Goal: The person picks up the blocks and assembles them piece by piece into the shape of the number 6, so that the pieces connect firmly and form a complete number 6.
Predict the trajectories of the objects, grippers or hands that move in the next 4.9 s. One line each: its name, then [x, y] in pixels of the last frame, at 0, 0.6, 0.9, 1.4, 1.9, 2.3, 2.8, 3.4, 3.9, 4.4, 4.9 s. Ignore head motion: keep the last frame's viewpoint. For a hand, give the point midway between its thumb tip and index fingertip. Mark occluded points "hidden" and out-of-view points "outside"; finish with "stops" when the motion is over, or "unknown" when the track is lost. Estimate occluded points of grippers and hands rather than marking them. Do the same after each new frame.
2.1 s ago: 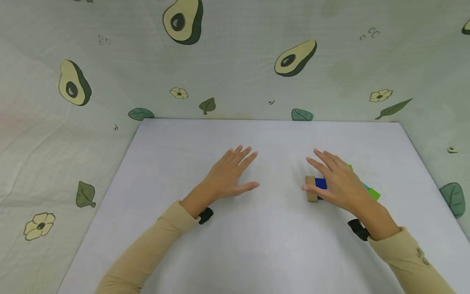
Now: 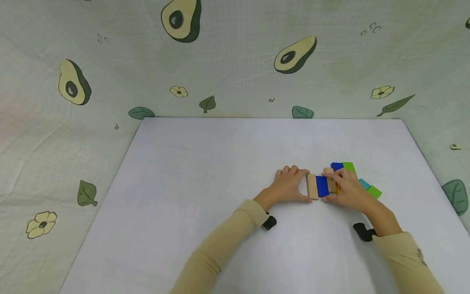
natural wooden block: [312, 186] [312, 187] [310, 186] [296, 180] [273, 171] [259, 168] [247, 167] [241, 165] stops
dark blue block: [322, 186] [322, 186] [321, 184] [315, 177] [301, 168] [288, 163] [276, 157] [261, 152] [257, 147] stops
left hand: [315, 188] [314, 188] [312, 188] [297, 181] [273, 172] [258, 170] [247, 168] [241, 165] [241, 162] [241, 160] [243, 157]
right hand: [327, 188] [327, 188] [327, 187] [321, 180] [307, 170] [294, 165] [281, 160] [265, 154] [260, 149] [258, 145] [259, 145]

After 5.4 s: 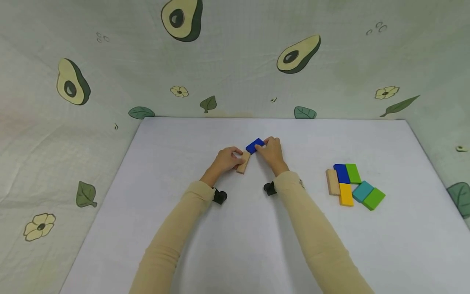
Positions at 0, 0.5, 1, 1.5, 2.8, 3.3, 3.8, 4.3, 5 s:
right hand: [262, 145] [262, 143] [261, 141] [261, 141] [286, 142] [315, 164] [337, 180] [350, 192] [354, 199]

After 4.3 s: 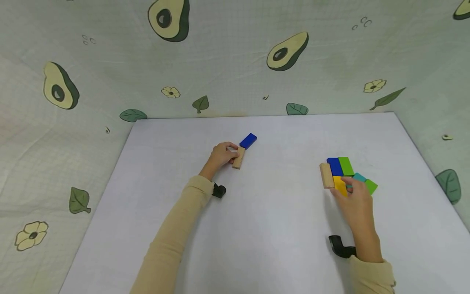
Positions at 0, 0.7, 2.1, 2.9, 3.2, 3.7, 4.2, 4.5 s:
yellow block: [340, 186] [341, 186] [340, 185] [312, 182] [304, 181] [290, 181] [278, 180] [270, 180]
right hand: [342, 185] [347, 192] [347, 193] [319, 189] [311, 189] [296, 188] [284, 187] [276, 187]

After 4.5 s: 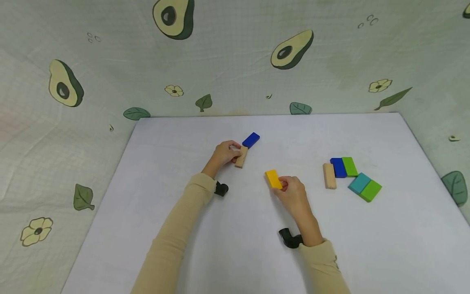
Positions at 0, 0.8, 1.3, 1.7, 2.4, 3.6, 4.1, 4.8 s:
yellow block: [273, 180] [256, 180] [249, 180] [245, 179] [240, 177] stops
right hand: [279, 186] [260, 187] [253, 186] [248, 185] [246, 180] [250, 175] [272, 170] [315, 172]

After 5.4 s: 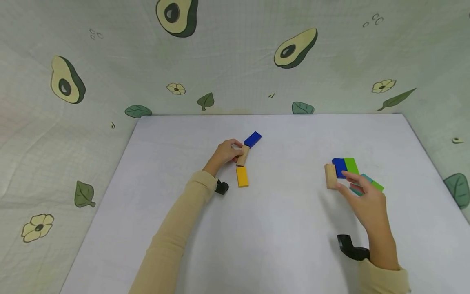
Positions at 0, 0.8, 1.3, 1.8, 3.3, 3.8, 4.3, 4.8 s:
green block: [377, 187] [377, 187] [377, 187] [377, 187] [374, 190] [373, 191] [361, 188] [344, 187]
right hand: [346, 179] [378, 185] [383, 188] [383, 190] [381, 191] [380, 192] [366, 189] [349, 190]

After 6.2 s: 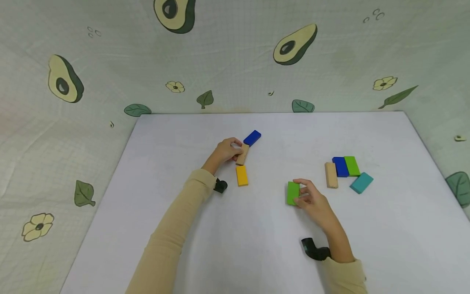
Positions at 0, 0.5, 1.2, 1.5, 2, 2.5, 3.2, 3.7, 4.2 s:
green block: [293, 194] [277, 191] [261, 191] [254, 192] [249, 197] stops
left hand: [244, 148] [243, 148] [243, 148] [243, 148] [243, 148] [244, 148] [244, 148] [242, 148] [235, 166]
right hand: [299, 191] [282, 189] [265, 190] [257, 190] [252, 196] [253, 196] [253, 195] [254, 194] [262, 194]

